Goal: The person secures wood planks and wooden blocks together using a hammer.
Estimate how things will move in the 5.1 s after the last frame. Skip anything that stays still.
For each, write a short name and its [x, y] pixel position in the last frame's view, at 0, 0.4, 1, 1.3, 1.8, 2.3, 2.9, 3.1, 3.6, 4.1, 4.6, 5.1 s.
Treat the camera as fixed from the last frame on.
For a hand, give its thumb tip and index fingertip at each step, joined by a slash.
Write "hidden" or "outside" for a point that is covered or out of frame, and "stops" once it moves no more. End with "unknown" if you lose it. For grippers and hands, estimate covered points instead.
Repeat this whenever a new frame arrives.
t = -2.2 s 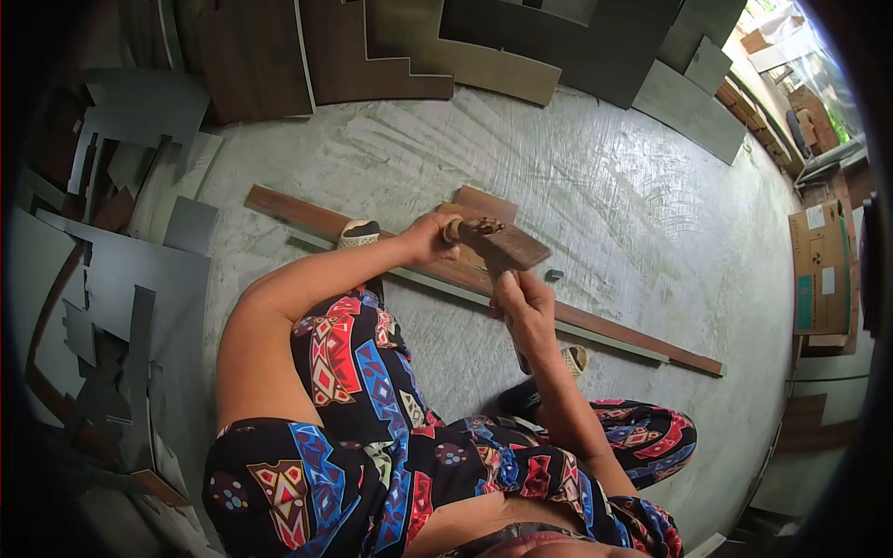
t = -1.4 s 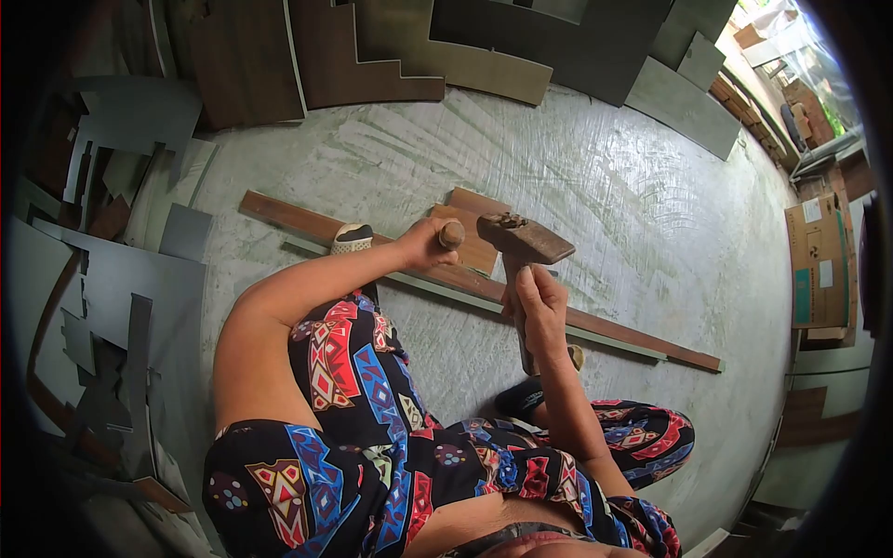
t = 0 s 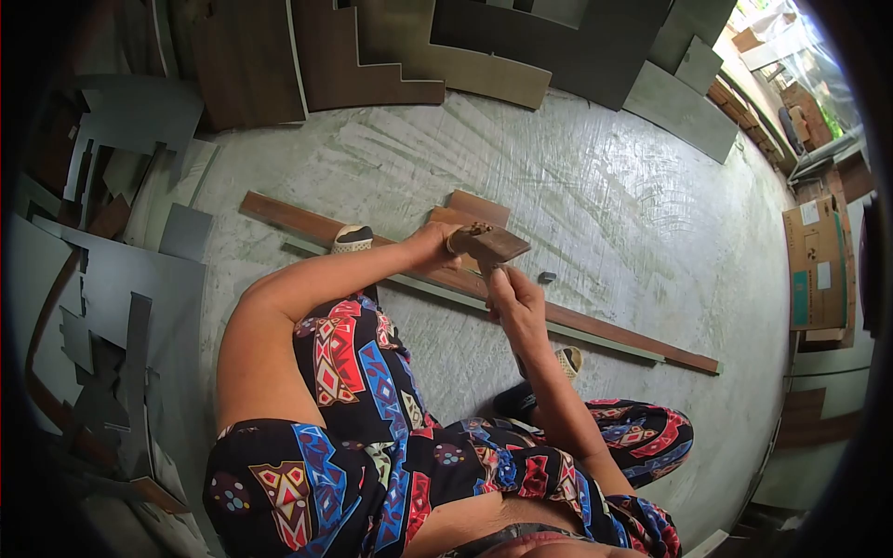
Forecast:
wooden-handled steel hammer: [493, 259] [492, 262] [530, 255] [514, 265] [499, 263] [518, 259] [539, 265] [516, 262] [532, 266] [521, 266] [522, 276] [510, 295]
wooden-handled chisel: [453, 243] [450, 244] [458, 239] [464, 244] [463, 245] [462, 244] [478, 251] [474, 248] [474, 248] [473, 247] [454, 233] [440, 224]
left hand: [459, 259]/[465, 249] [452, 261]/[460, 248] [463, 264]/[468, 246] [466, 264]/[472, 253] [467, 263]/[476, 252] [466, 265]/[471, 251] [478, 271]/[481, 254] [474, 270]/[480, 255] [473, 271]/[479, 253] [473, 270]/[479, 252] [465, 258]/[466, 240] [453, 249]/[452, 230]
right hand: [500, 273]/[488, 284] [499, 274]/[490, 291] [535, 265]/[522, 284] [513, 274]/[506, 286] [504, 277]/[497, 288] [525, 270]/[511, 287] [543, 274]/[529, 293] [521, 275]/[510, 290] [536, 276]/[523, 295] [522, 279]/[514, 293] [519, 285]/[517, 308] [505, 305]/[509, 315]

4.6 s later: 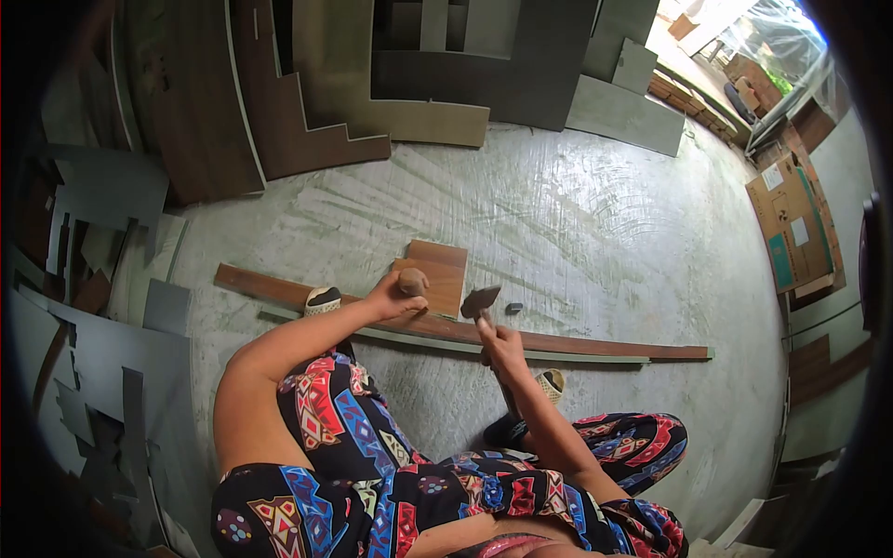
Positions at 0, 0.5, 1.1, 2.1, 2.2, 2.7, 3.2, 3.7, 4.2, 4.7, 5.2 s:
wooden-handled steel hammer: [483, 312] [477, 332] [483, 335] stops
wooden-handled chisel: [412, 283] [397, 277] [390, 285] [389, 296] [389, 296] [374, 285] [370, 286] [372, 286] [372, 272] stops
left hand: [425, 305]/[423, 288] [412, 298]/[409, 281] [409, 303]/[403, 283] [404, 314]/[403, 293] [403, 313]/[401, 291] [389, 302]/[384, 279] [383, 305]/[380, 282] [388, 304]/[382, 284] [386, 282]/[382, 267] stops
right hand: [480, 321]/[483, 343] [473, 343]/[480, 351] [471, 357]/[487, 359] stops

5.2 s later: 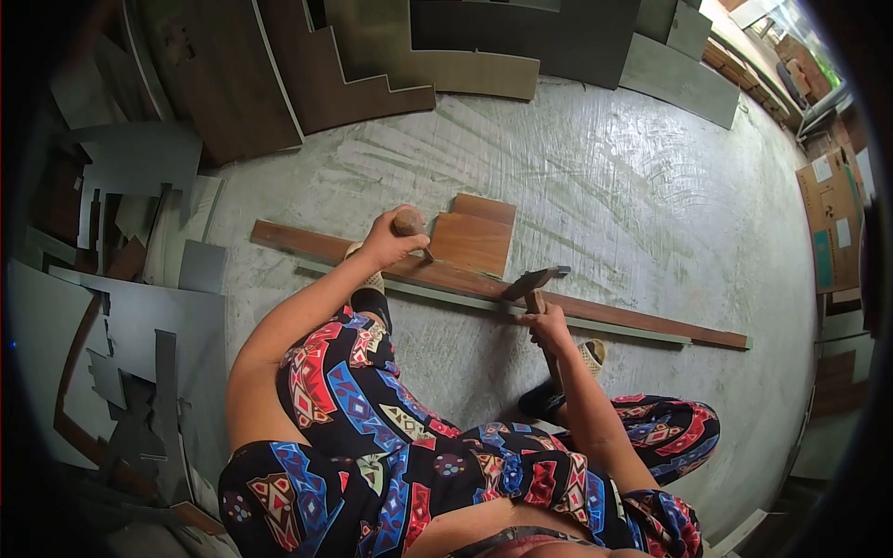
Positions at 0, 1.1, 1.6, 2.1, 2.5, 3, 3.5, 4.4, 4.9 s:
wooden-handled steel hammer: [532, 294] [499, 258] [457, 230] [463, 232] [458, 239] [464, 244] [474, 241] [497, 284] [495, 286]
wooden-handled chisel: [410, 226] [429, 228] [431, 232] [431, 232] [433, 233] [431, 233] [434, 233] [422, 226] [412, 219]
left hand: [426, 241]/[420, 225] [442, 243]/[434, 230] [444, 248]/[440, 236] [442, 248]/[439, 236] [443, 249]/[441, 235] [443, 250]/[440, 232] [448, 252]/[445, 232] [435, 242]/[427, 228] [430, 235]/[424, 224]
right hand: [519, 318]/[528, 316] [485, 280]/[496, 283] [443, 254]/[463, 254] [451, 260]/[467, 254] [454, 266]/[470, 262] [454, 269]/[466, 266] [459, 268]/[470, 263] [492, 297]/[502, 303] [490, 302]/[504, 304]

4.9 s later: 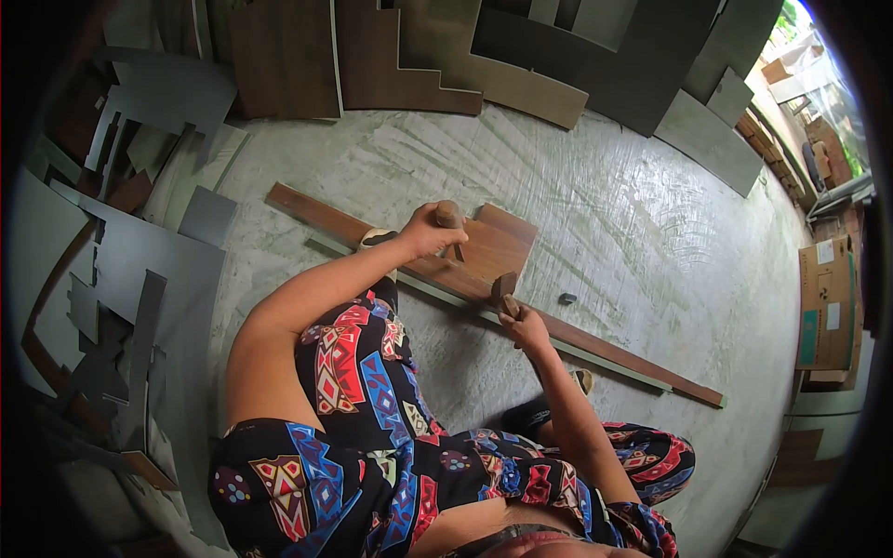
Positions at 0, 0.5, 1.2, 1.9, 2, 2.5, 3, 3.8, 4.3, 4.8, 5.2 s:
wooden-handled steel hammer: [507, 300] [506, 300] [521, 249] [504, 256] [507, 255] [505, 257] [518, 260] [510, 293] [511, 293] [509, 237] [501, 240]
wooden-handled chisel: [449, 219] [453, 227] [466, 233] [461, 238] [464, 238] [469, 236] [466, 234] [450, 222] [456, 228] [465, 233] [462, 235]
left hand: [464, 239]/[459, 227] [464, 245]/[461, 232] [473, 253]/[472, 240] [472, 261]/[481, 236] [470, 259]/[480, 236] [471, 258]/[483, 234] [471, 256]/[470, 241] [461, 241]/[460, 228] [465, 248]/[462, 234] [471, 254]/[468, 242] [470, 253]/[470, 241]
right hand: [500, 314]/[510, 319] [500, 316]/[511, 319] [519, 259]/[511, 274] [506, 270]/[500, 283] [505, 269]/[502, 284] [510, 272]/[506, 288] [524, 270]/[512, 286] [510, 304]/[513, 310] [510, 303]/[512, 313] [512, 248]/[507, 270] [504, 255]/[502, 276]

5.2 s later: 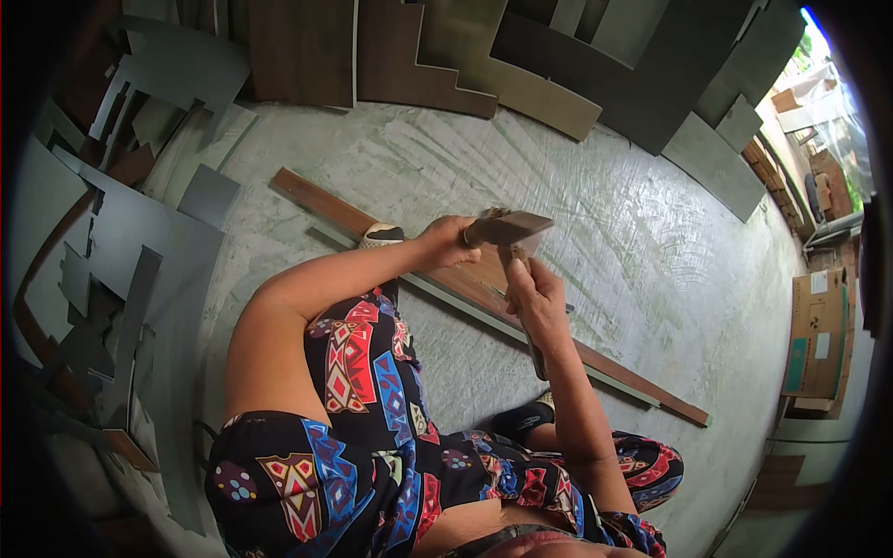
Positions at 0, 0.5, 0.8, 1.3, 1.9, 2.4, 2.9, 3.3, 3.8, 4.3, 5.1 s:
wooden-handled steel hammer: [513, 246] [518, 256] [517, 256] [531, 261] [518, 294] [518, 295] [517, 295] [517, 297] [517, 296] [525, 253] [523, 260]
right hand: [516, 261]/[511, 281] [521, 270]/[513, 286] [520, 271]/[515, 290] [537, 267]/[525, 292] [516, 300]/[516, 323] [515, 303]/[516, 324] [515, 304]/[517, 324] [515, 304]/[516, 324] [517, 302]/[518, 323] [531, 264]/[522, 284] [527, 275]/[520, 296]

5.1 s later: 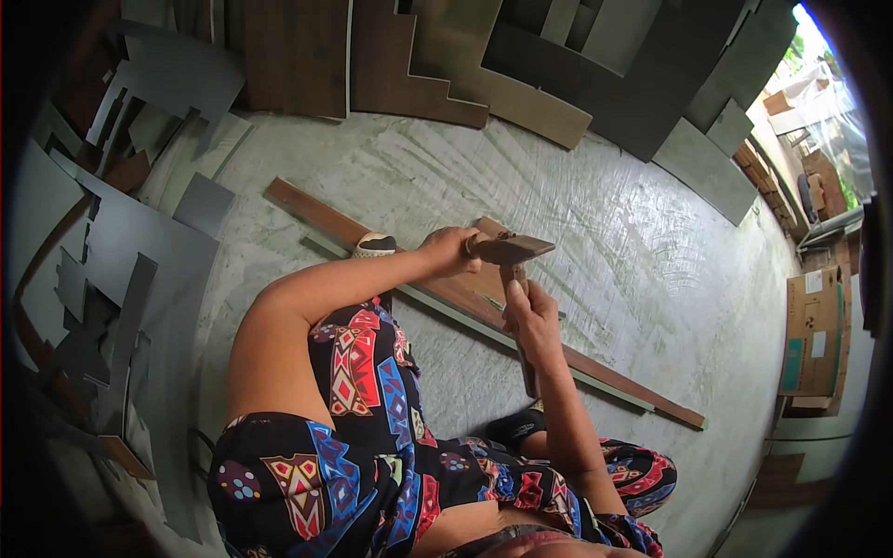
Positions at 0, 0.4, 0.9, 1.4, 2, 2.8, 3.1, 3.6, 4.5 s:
wooden-handled steel hammer: [512, 268] [506, 270] [517, 271] [513, 270] [522, 273] [498, 306] [498, 308] [499, 308] [520, 264]
wooden-handled chisel: [472, 246] [473, 246] [471, 245] [471, 245] [471, 246] [452, 228] [453, 233] [453, 233] [467, 244]
left hand: [479, 265]/[479, 249] [473, 268]/[483, 245] [472, 269]/[477, 247] [475, 269]/[481, 246] [472, 266]/[472, 250] [461, 248]/[459, 234] [461, 253]/[459, 237] [461, 253]/[460, 239] [470, 262]/[470, 245]
right hand: [516, 283]/[511, 304] [510, 288]/[506, 303] [521, 285]/[512, 306] [517, 286]/[509, 306] [527, 283]/[514, 299] [498, 314]/[499, 328] [496, 318]/[497, 323] [495, 319]/[498, 323] [524, 274]/[512, 296]

